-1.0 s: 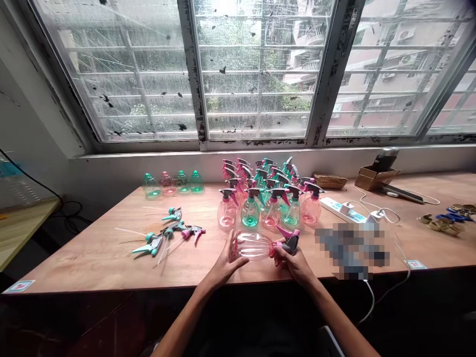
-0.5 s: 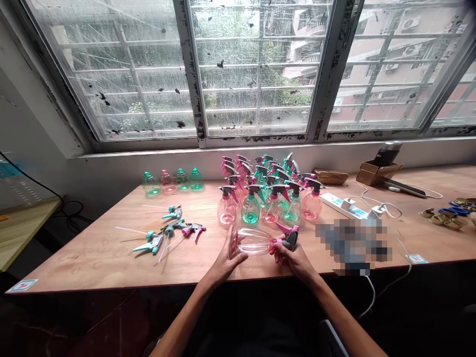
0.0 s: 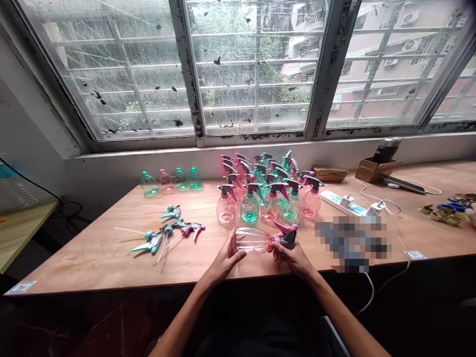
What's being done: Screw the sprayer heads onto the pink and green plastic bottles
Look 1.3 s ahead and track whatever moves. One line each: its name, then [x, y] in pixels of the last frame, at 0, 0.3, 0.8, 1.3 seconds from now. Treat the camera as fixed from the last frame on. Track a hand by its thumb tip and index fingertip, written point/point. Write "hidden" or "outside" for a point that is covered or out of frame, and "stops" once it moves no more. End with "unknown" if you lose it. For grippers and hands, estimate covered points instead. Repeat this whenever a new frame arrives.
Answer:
pink plastic bottle: [251, 240] [253, 241] [253, 242] [247, 255]
pink and black sprayer head: [286, 236] [287, 236] [289, 236] [294, 251]
left hand: [245, 251]/[237, 224] [249, 258]/[236, 223] [248, 255]/[238, 223] [229, 253]/[233, 217]
right hand: [273, 242]/[274, 242] [275, 239]/[277, 242] [277, 239]/[278, 245] [273, 257]/[276, 253]

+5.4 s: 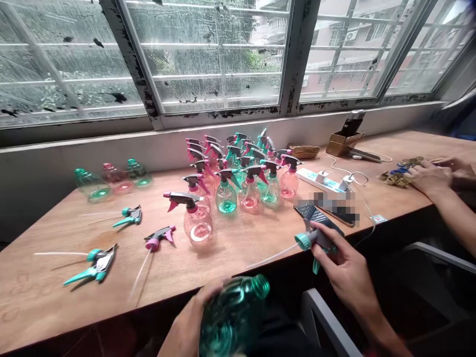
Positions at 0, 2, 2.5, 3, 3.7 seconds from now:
green plastic bottle: [232, 316] [239, 262] [247, 260] [242, 259] [181, 221]
teal and grey sprayer head: [316, 243] [276, 272] [283, 270] [280, 267] [239, 227]
right hand: [307, 246]/[303, 227] [264, 273]/[263, 265] [273, 268]/[271, 260] [269, 266]/[268, 259] [221, 233]/[226, 221]

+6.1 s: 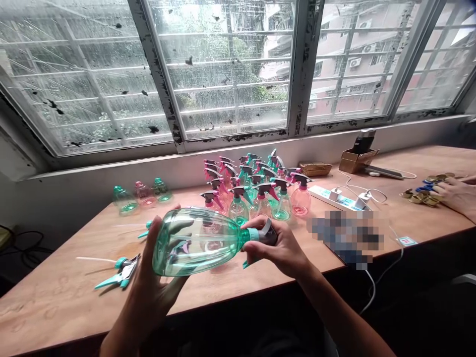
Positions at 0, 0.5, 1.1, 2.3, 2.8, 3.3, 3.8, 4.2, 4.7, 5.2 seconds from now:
green plastic bottle: [199, 242] [201, 247] [210, 233] [201, 248] [197, 245] [193, 249] [187, 260] [193, 257] [200, 262] [200, 256]
teal and grey sprayer head: [260, 236] [265, 236] [269, 234] [265, 240] [257, 242] [261, 244] [263, 250] [270, 248] [281, 246] [275, 245]
left hand: [191, 259]/[153, 218] [196, 257]/[157, 217] [206, 264]/[179, 221] [197, 266]/[161, 223] [193, 270]/[156, 225] [185, 288]/[156, 222] unknown
right hand: [241, 248]/[243, 235] [247, 249]/[248, 234] [247, 246]/[250, 231] [244, 250]/[245, 237] [240, 248]/[242, 240] [239, 260]/[242, 243] [238, 268]/[242, 245] [246, 270]/[249, 245] [257, 269]/[257, 244] [253, 265]/[253, 242]

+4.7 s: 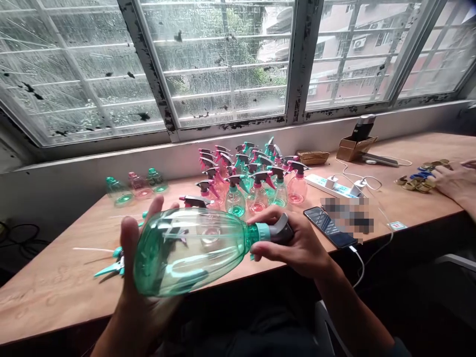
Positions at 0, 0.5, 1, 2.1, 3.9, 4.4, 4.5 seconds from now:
green plastic bottle: [193, 250] [192, 244] [196, 235] [191, 234] [188, 236] [187, 248] [186, 242]
teal and grey sprayer head: [274, 232] [268, 231] [263, 226] [260, 227] [257, 230] [264, 231] [263, 231]
right hand: [250, 254]/[250, 231] [247, 251]/[247, 229] [241, 240]/[244, 224] [238, 243]/[241, 224] [238, 241]/[239, 227] [245, 243]/[242, 228] [242, 245]/[242, 228]

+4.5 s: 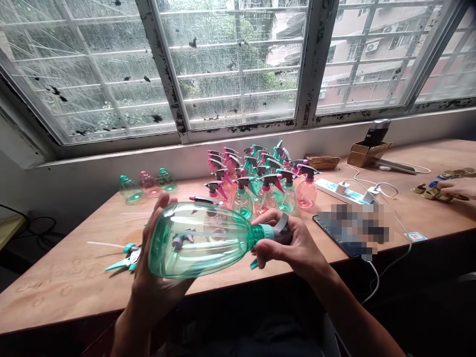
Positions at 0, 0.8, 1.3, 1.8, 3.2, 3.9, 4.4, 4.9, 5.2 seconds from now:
green plastic bottle: [199, 240] [202, 238] [203, 236] [203, 230] [212, 221] [211, 243] [204, 241] [207, 232] [205, 233]
teal and grey sprayer head: [276, 233] [274, 231] [272, 232] [272, 231] [269, 218] [275, 227] [272, 230] stops
right hand: [255, 246]/[254, 229] [253, 246]/[252, 228] [253, 243]/[252, 227] [251, 242]/[250, 226] [250, 226]/[252, 215] [253, 238]/[254, 223] [249, 244]/[251, 225] stops

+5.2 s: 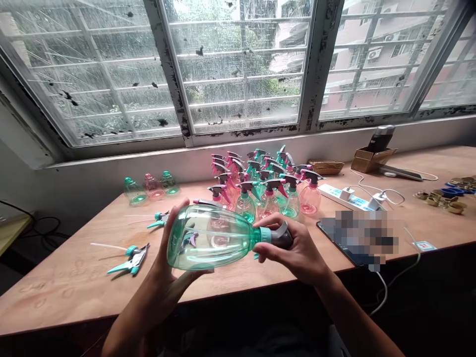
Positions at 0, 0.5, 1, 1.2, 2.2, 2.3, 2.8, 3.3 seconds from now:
green plastic bottle: [210, 237] [211, 243] [210, 247] [218, 246] [214, 246] [214, 242] [214, 242] [218, 246]
teal and grey sprayer head: [276, 236] [278, 230] [281, 235] [282, 228] [280, 231] [279, 232] [277, 230] [279, 227]
left hand: [207, 261]/[174, 209] [207, 268]/[183, 208] [212, 269]/[181, 210] [215, 267]/[174, 213] [206, 262]/[173, 222] [217, 268]/[181, 209] [201, 261]/[171, 213] [194, 267]/[169, 221]
right hand: [252, 249]/[254, 232] [257, 240]/[258, 228] [256, 246]/[259, 229] [266, 232]/[263, 225] [261, 242]/[260, 231] [258, 245]/[259, 231] [258, 237]/[258, 227] [261, 233]/[261, 225]

